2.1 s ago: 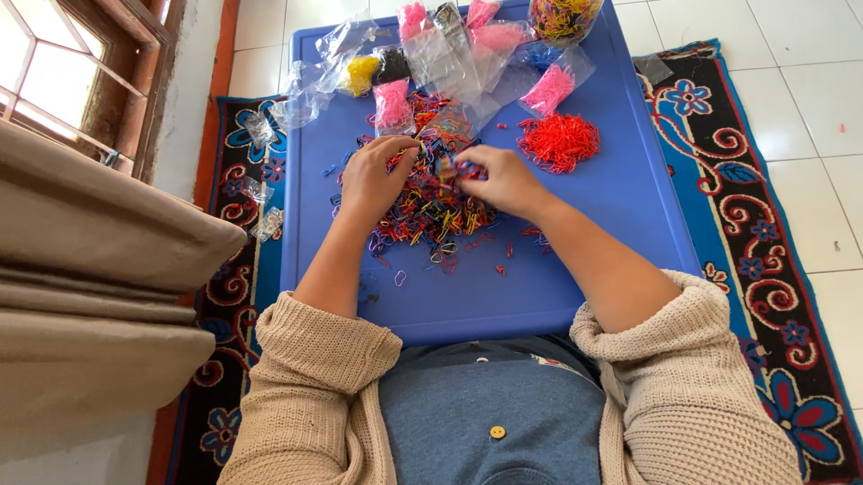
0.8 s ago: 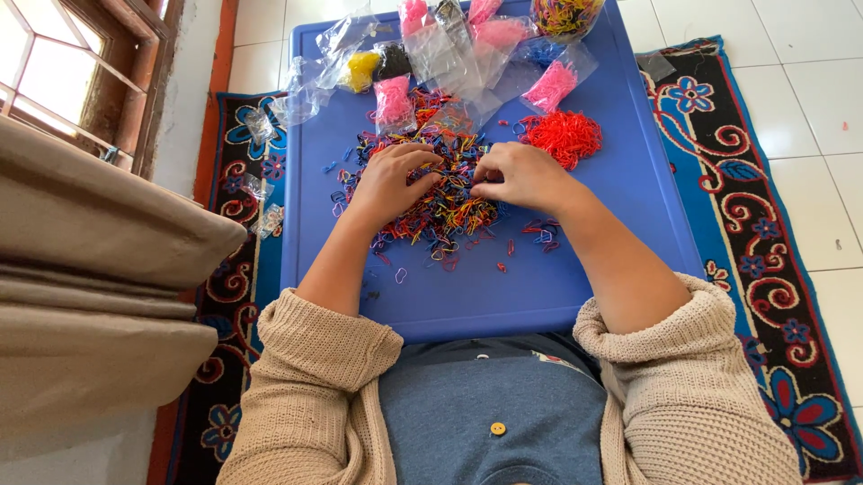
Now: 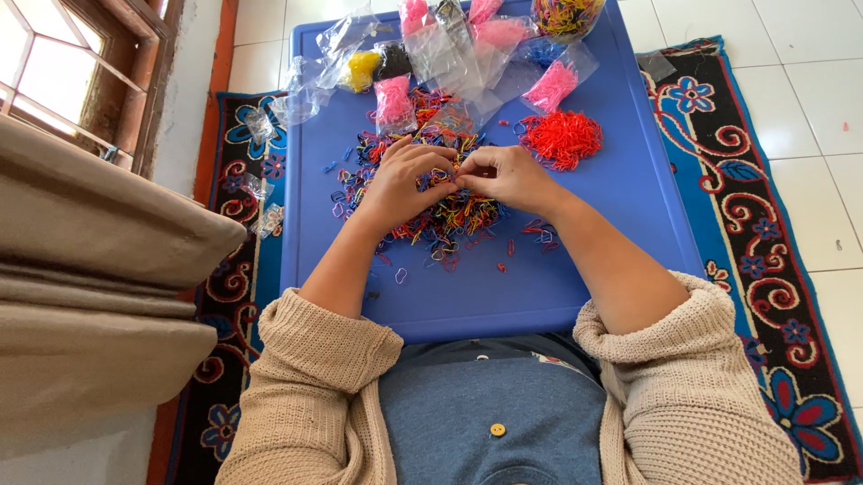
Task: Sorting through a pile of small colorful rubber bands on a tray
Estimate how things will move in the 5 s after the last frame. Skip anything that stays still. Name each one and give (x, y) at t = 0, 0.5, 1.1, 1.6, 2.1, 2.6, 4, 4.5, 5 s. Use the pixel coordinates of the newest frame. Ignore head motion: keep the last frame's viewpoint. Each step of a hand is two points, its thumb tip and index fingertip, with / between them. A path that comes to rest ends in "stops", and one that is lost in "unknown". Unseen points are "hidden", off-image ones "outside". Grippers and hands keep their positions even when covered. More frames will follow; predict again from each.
small bunch of red rubber bands: hidden hidden hidden (467, 178) (458, 177) (458, 174) (555, 130) hidden hidden
left hand: (457, 187)/(453, 172) (446, 175)/(440, 170) (441, 178)/(433, 176) (449, 178)/(446, 161) (454, 183)/(452, 176) (454, 185)/(455, 169) (438, 178)/(434, 176) stops
right hand: (458, 185)/(459, 181) (480, 177)/(481, 174) (477, 198)/(478, 186) (472, 183)/(474, 180) (463, 185)/(461, 182) (463, 180)/(460, 178) (548, 135)/(547, 129) (526, 142)/(520, 135) (517, 134)/(505, 123)

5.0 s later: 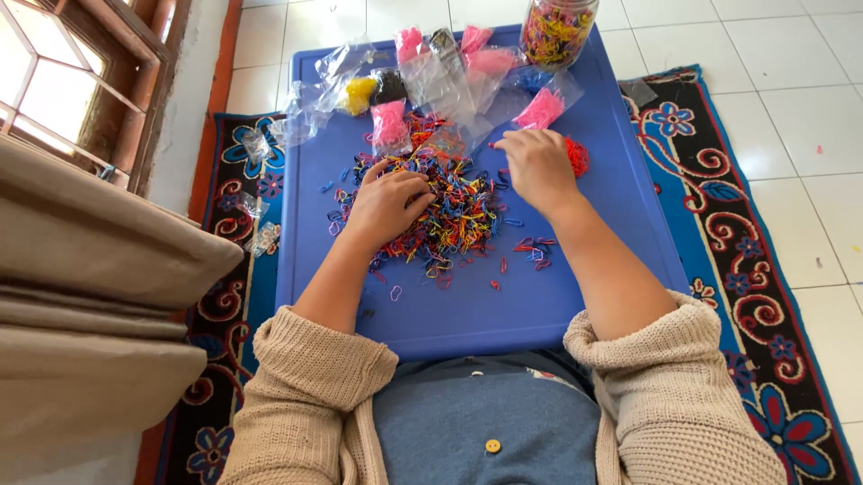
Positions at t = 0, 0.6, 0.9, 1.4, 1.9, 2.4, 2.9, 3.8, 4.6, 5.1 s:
left hand: (432, 196)/(426, 195) (429, 194)/(426, 195) (431, 194)/(424, 194) (430, 194)/(426, 192) (420, 174)/(417, 156) (424, 177)/(422, 164) (426, 182)/(425, 169) (436, 195)/(438, 186) (455, 220)/(454, 207) (445, 214)/(445, 202)
right hand: (508, 155)/(496, 145) (523, 166)/(521, 163) (496, 183)/(495, 175) (487, 187)/(496, 182) (447, 245)/(450, 181) (466, 200)/(458, 179) (459, 192)/(441, 185) (465, 197)/(462, 192) (485, 180)/(471, 175) (473, 193)/(471, 190)

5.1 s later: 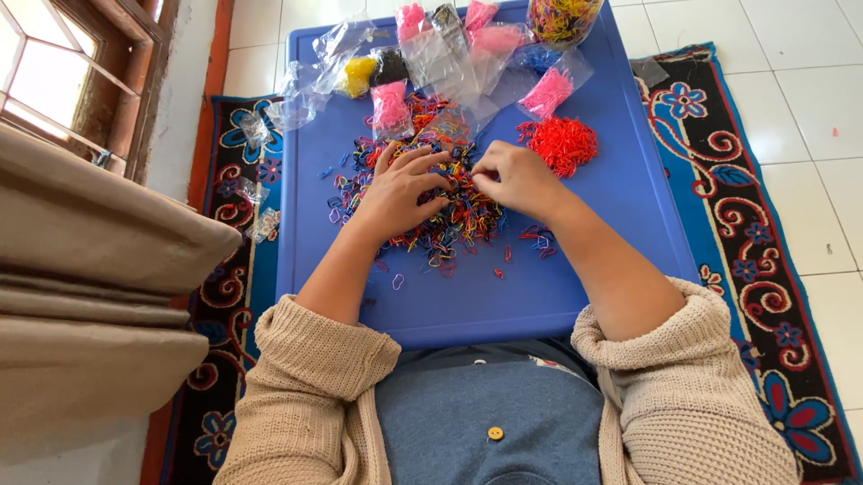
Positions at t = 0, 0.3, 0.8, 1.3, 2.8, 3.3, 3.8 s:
left hand: (447, 202)/(447, 189) (445, 199)/(443, 190) (443, 191)/(434, 185) (448, 183)/(446, 166) (455, 210)/(449, 195) (449, 200)/(442, 195) (454, 198)/(452, 186)
right hand: (476, 180)/(474, 177) (471, 183)/(471, 179) (460, 183)/(459, 174) (448, 181)/(445, 174) (461, 169)/(463, 167) (466, 209)/(467, 199) (464, 179)/(467, 184)

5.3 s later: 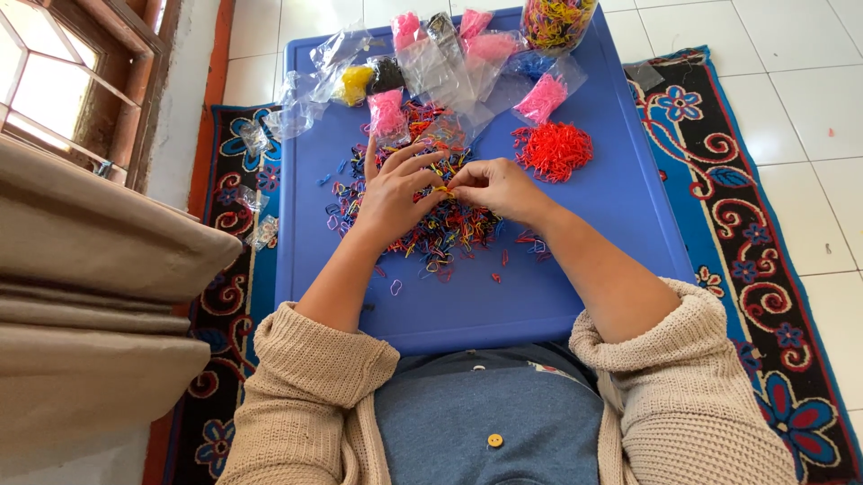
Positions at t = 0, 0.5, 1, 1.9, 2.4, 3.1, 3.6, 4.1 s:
small bunch of red rubber bands: (449, 191) (455, 183) (452, 181) (453, 176) (453, 174) (547, 134) (558, 132) hidden
left hand: (445, 193)/(440, 187) (447, 197)/(445, 175) (442, 191)/(438, 186) (459, 201)/(460, 189) (450, 195)/(441, 193) (426, 183)/(422, 179) (420, 176)/(423, 175) (426, 182)/(426, 175)
right hand: (452, 194)/(450, 189) (455, 182)/(453, 176) (456, 180)/(454, 176) (450, 182)/(447, 178) (456, 174)/(454, 169) (543, 135)/(542, 131) (541, 131)/(535, 128) (487, 182)/(487, 176)

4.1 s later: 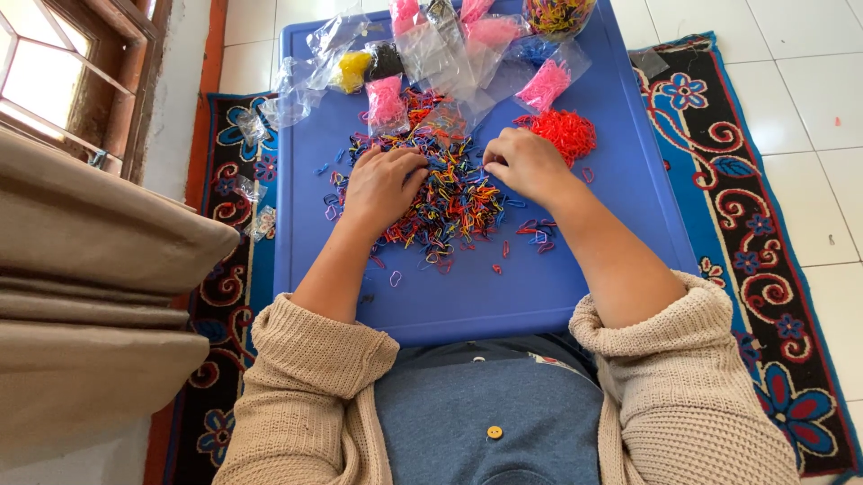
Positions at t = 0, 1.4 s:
left hand: (426, 170)/(426, 163) (405, 158)/(404, 151)
right hand: (488, 170)/(488, 165) (455, 159)/(450, 152)

